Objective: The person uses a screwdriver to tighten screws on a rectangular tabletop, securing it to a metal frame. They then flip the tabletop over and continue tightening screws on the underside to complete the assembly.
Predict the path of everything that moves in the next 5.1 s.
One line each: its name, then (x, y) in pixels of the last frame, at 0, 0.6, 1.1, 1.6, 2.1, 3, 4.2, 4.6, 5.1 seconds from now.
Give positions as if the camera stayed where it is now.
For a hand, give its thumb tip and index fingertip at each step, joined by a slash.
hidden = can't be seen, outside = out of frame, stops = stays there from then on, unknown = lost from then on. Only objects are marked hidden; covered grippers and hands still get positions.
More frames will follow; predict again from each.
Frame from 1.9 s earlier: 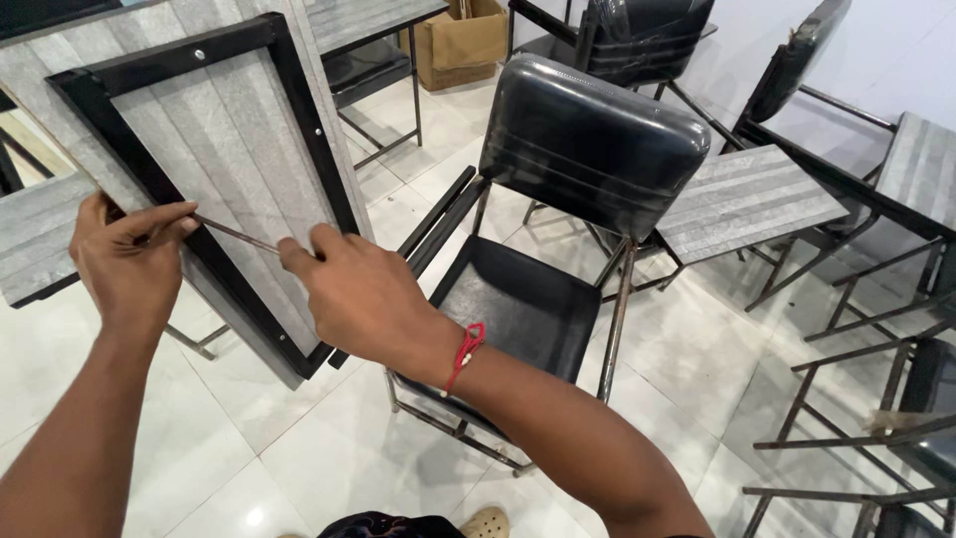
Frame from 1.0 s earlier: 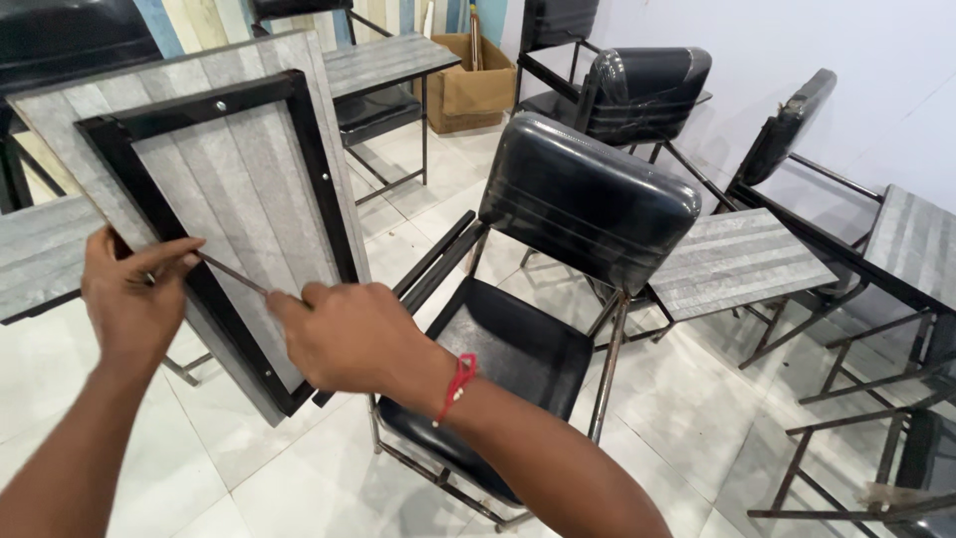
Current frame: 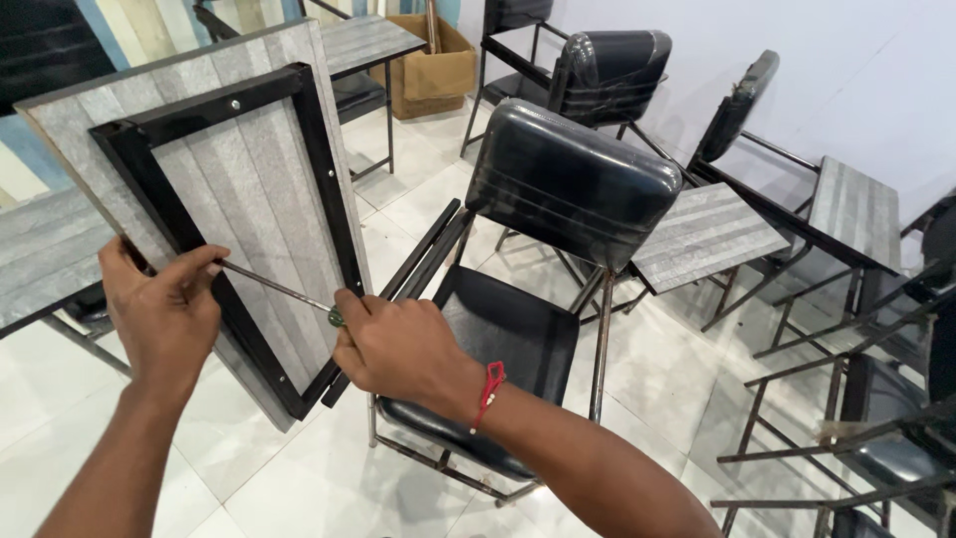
green-handled screwdriver: (321, 308) (318, 312) (320, 323) (315, 321) (316, 321) (313, 336) (388, 282) (393, 230) (398, 235)
gray tabletop with black metal frame: (232, 217) (236, 216) (239, 216) (244, 220) (254, 225) (251, 226) (217, 223) stops
left hand: (210, 266)/(217, 259) (220, 273)/(223, 261) (219, 273)/(218, 257) (220, 275)/(218, 259) (222, 275)/(227, 261) (217, 274)/(224, 261) (309, 213)/(303, 209) (323, 168)/(331, 180) (321, 174)/(336, 176)
right hand: (350, 338)/(350, 301) (343, 339)/(336, 305) (339, 337)/(320, 326) (345, 354)/(327, 316) (361, 357)/(327, 317) (337, 362)/(335, 340) (406, 301)/(402, 279) (409, 253)/(407, 241) (417, 248)/(409, 242)

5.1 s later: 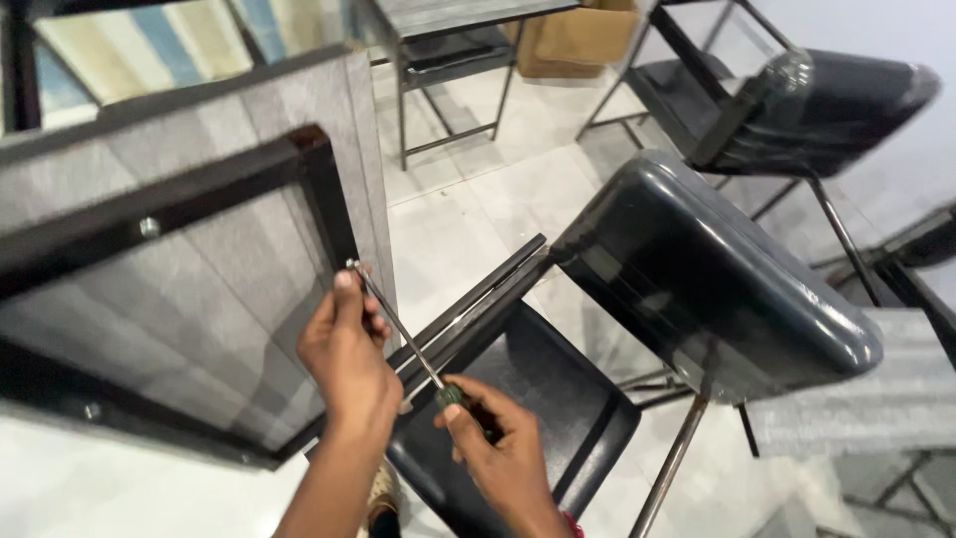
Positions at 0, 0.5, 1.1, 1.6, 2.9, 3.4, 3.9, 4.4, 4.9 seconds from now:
green-handled screwdriver: (430, 371) (444, 386) (432, 376) (447, 403) (435, 394) (445, 394) (445, 393) (446, 401) (449, 401)
left hand: (345, 274)/(369, 273) (352, 281)/(370, 282) (354, 263)/(370, 271) (355, 266)/(362, 273) (356, 273)/(371, 272) (357, 278)/(370, 276) (353, 274)/(368, 280) (352, 266)/(353, 288) (352, 267)/(363, 280)
right hand: (448, 407)/(443, 381) (464, 421)/(450, 401) (455, 416)/(444, 394) (455, 425)/(446, 404) (457, 424)/(428, 408) (477, 411)/(425, 418) (479, 408)/(425, 415) (473, 413)/(431, 416) (464, 447)/(456, 400)

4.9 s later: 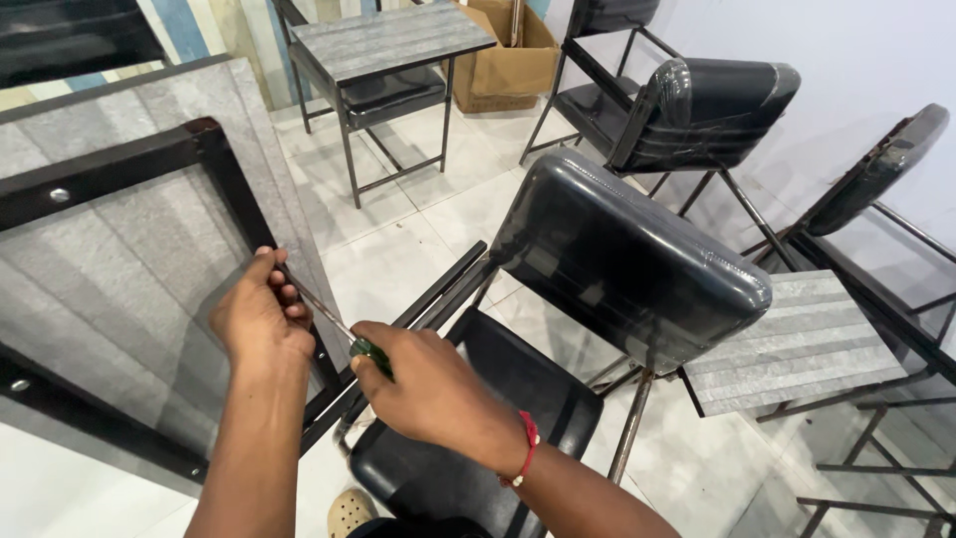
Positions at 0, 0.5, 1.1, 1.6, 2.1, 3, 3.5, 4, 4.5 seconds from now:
gray tabletop with black metal frame: (127, 296) (127, 296) (127, 296) (127, 296) (127, 296) (127, 296) (138, 296) (137, 289) (148, 290)
left hand: (265, 245)/(277, 256) (289, 253)/(293, 253) (281, 255)/(292, 250) (281, 257)/(290, 254) (267, 245)/(283, 249) (179, 197)/(165, 175) (221, 168)/(131, 126) (222, 175)/(142, 135) (217, 184)/(145, 138)
right hand: (356, 364)/(354, 334) (358, 371)/(363, 328) (351, 380)/(358, 336) (352, 376)/(357, 338) (374, 340)/(356, 353) (378, 338)/(354, 349) (379, 335)/(357, 347) (378, 339)/(355, 351) (355, 348)/(366, 377)

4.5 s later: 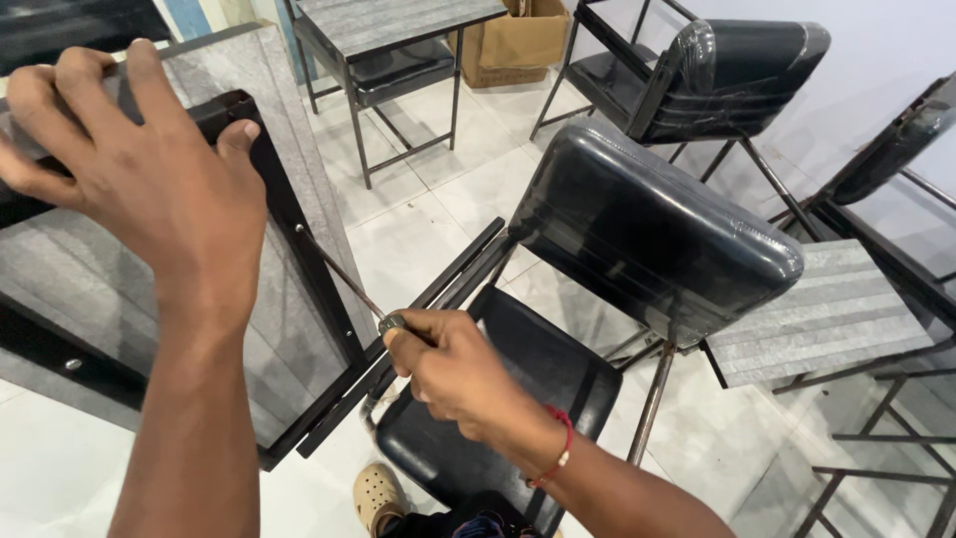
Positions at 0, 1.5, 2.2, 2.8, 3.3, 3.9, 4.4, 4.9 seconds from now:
gray tabletop with black metal frame: (167, 269) (146, 280) stops
left hand: (232, 155)/(156, 105) (293, 247)/(305, 248) (292, 249)/(313, 235) (288, 244)/(312, 228) (282, 237)/(305, 228) (285, 236)/(302, 223) (289, 237)/(305, 231) (287, 237)/(306, 232)
right hand: (384, 324)/(396, 353) (403, 339)/(391, 321) (412, 365)/(405, 311) (413, 362)/(405, 320) (408, 352)/(393, 358) (390, 348)/(360, 359) (390, 339)/(379, 327) (398, 352)/(392, 305)

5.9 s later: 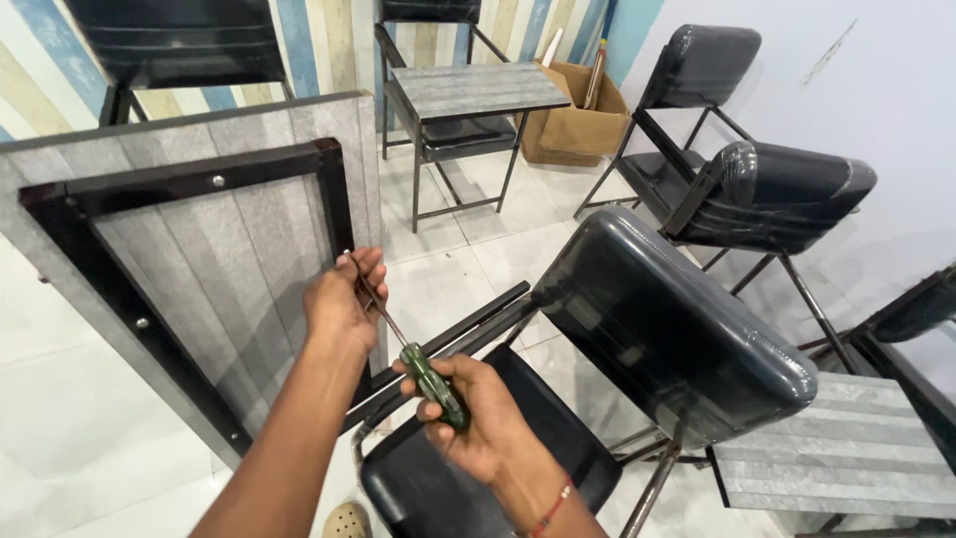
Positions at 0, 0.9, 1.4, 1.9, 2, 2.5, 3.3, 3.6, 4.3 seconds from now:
right hand: (434, 357)/(401, 362) (405, 384)/(412, 359) (412, 381)/(424, 347) (428, 353)/(405, 352) (422, 363)/(421, 330) (437, 350)/(409, 349) (419, 369)/(400, 365) (416, 386)/(418, 335) (413, 381)/(422, 348)

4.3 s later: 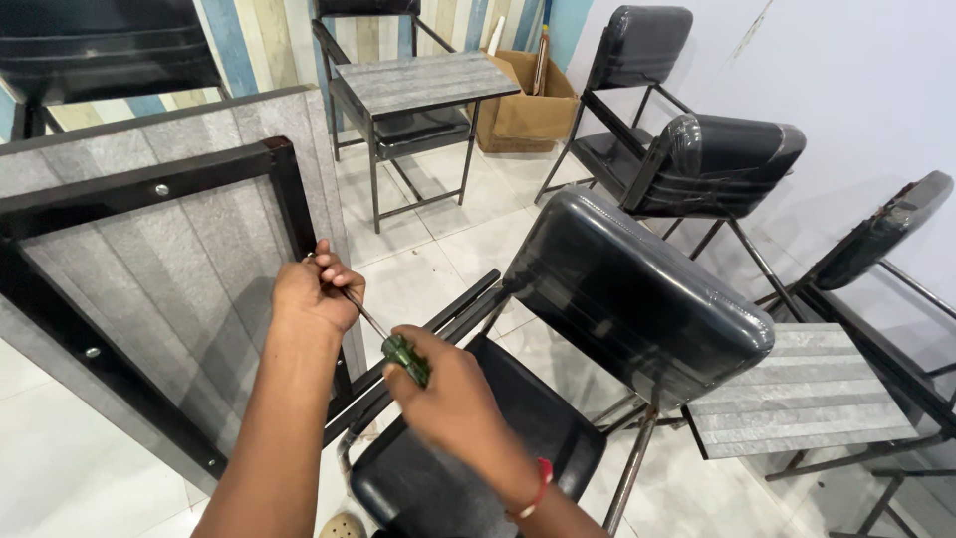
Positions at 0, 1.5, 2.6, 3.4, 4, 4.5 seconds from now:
green-handled screwdriver: (379, 330) (390, 318) (400, 325) (354, 211) (326, 194) (415, 376)
gray tabletop with black metal frame: (182, 287) (182, 287) (182, 287) (214, 303) (225, 288) (279, 290)
left hand: (318, 260)/(324, 244) (310, 262)/(316, 247) (319, 249)/(340, 248) (210, 144)/(135, 201) (203, 150)/(124, 173) (281, 229)/(242, 234)
right hand: (391, 368)/(396, 335) (415, 336)/(395, 333) (428, 370)/(419, 321) (310, 239)/(341, 232) (287, 228)/(320, 220) (425, 394)/(409, 381)

